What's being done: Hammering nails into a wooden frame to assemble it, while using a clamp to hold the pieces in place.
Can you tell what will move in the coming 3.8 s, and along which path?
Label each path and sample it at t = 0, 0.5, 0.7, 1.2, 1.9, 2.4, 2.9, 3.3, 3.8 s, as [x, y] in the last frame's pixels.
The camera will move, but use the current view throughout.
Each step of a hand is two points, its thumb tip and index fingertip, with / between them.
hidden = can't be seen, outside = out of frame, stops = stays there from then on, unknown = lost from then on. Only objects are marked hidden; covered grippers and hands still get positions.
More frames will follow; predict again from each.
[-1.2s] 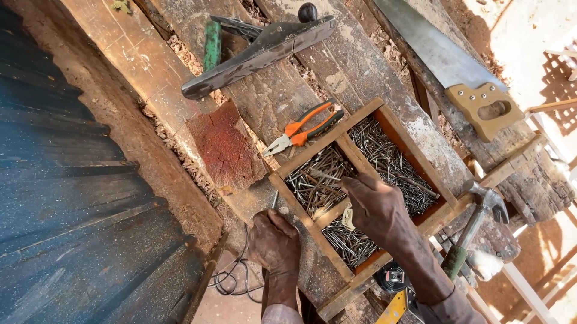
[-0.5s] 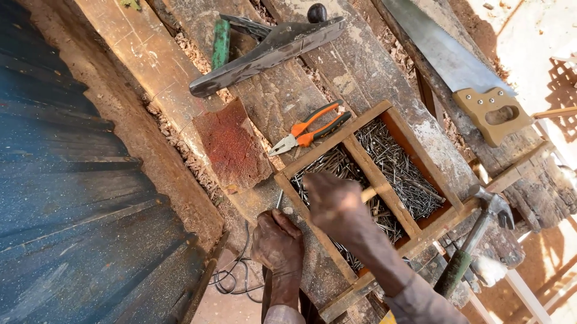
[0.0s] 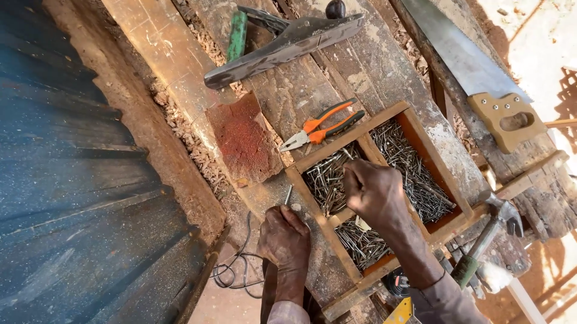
silver nail: [288, 194] [288, 195] [288, 194] [288, 195] [288, 194] [287, 195] [287, 193] [286, 194] [263, 216]
steel nail: hidden [333, 212] [337, 203] [346, 182] hidden hidden hidden [363, 200] outside
left hand: [283, 206]/[283, 213] [281, 205]/[282, 212] [281, 206]/[284, 214] [282, 206]/[283, 215] [282, 205]/[282, 212] [280, 205]/[279, 213] [282, 207]/[280, 212] [281, 207]/[278, 213] [261, 245]/[260, 234]
right hand: [352, 170]/[347, 178] [344, 214]/[343, 219] [334, 212]/[332, 217] [356, 182]/[356, 185] [339, 174]/[335, 175] [330, 201]/[325, 210] [357, 197]/[353, 200] [377, 194]/[370, 205] outside

